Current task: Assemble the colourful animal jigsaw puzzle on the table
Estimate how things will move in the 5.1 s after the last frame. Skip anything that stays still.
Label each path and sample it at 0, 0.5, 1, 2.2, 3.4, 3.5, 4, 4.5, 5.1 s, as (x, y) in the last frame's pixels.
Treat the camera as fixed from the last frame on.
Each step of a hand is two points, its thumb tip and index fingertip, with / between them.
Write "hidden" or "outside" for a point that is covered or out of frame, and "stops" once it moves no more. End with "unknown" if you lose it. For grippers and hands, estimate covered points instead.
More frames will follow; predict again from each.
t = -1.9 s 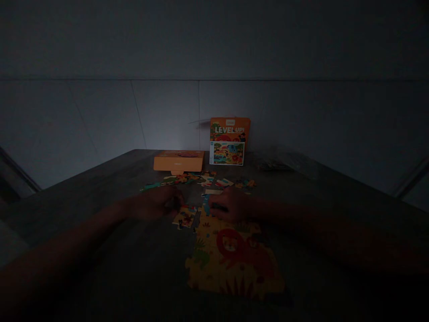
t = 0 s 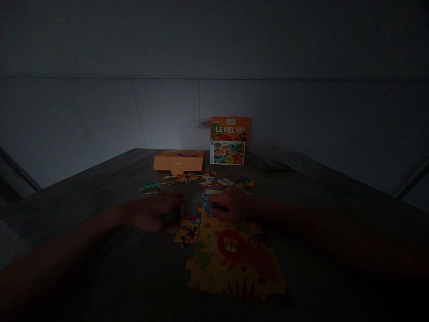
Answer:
left hand: (174, 228)/(181, 221) (191, 247)/(203, 226) (193, 245)/(202, 230) (195, 246)/(200, 233) (196, 247)/(202, 239) (196, 247)/(201, 240) (195, 247)/(200, 241) (195, 248)/(199, 239) (195, 248)/(193, 244)
right hand: (212, 213)/(216, 211) (213, 213)/(217, 211) (213, 213)/(216, 211) (212, 212)/(216, 211) (212, 212)/(216, 210) (212, 212)/(216, 210) (212, 212)/(215, 210) (212, 220)/(209, 218) (215, 228)/(199, 233)

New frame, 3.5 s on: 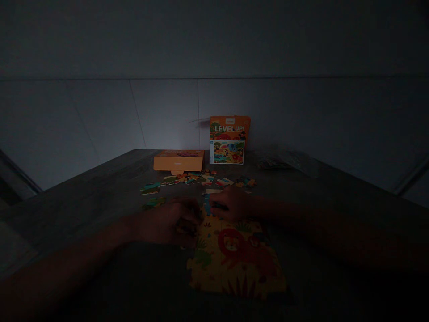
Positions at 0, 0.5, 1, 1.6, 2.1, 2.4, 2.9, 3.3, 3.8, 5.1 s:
left hand: (197, 247)/(202, 239) (196, 246)/(200, 240) (195, 247)/(200, 239) (195, 247)/(194, 244) (194, 248)/(193, 243) (192, 247)/(195, 241) (180, 251)/(193, 226) (175, 248)/(192, 225) (175, 248)/(191, 224) (191, 251)/(199, 253)
right hand: (212, 212)/(216, 210) (212, 212)/(215, 210) (212, 219)/(210, 217) (216, 227)/(200, 232) (216, 227)/(199, 234) (217, 229)/(199, 234) (218, 228)/(200, 234) (217, 231)/(200, 236) (218, 231)/(201, 235) (214, 226)/(214, 229)

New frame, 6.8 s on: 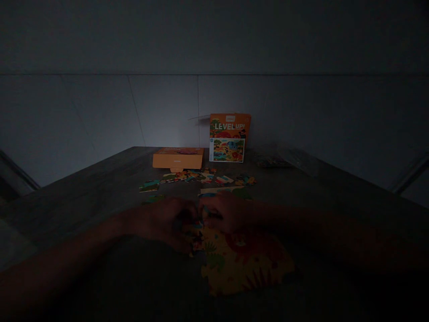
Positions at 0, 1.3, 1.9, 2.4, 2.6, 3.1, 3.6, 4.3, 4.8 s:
orange patterned jigsaw piece: (194, 237) hidden (195, 217) (194, 219) (194, 220) stops
assembled jigsaw section with lions and elephant: (241, 241) (241, 241) (241, 242) (238, 249) stops
right hand: (209, 225)/(202, 217) (212, 187)/(217, 190) (210, 198)/(209, 190) (210, 201)/(210, 191) (210, 201)/(211, 194) (209, 220)/(207, 220) (208, 220)/(216, 224) (208, 219)/(218, 224) (217, 185)/(228, 184)

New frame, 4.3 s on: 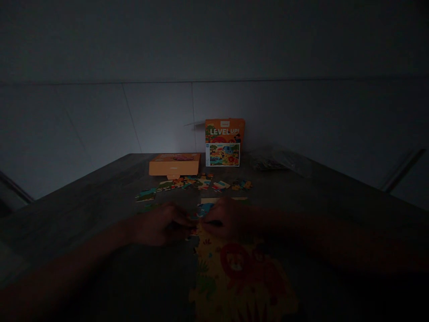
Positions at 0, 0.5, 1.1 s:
left hand: (193, 234)/(202, 239) (192, 235)/(200, 240) (179, 206)/(189, 206)
right hand: (206, 227)/(216, 231) (214, 190)/(225, 188) (214, 194)/(219, 186)

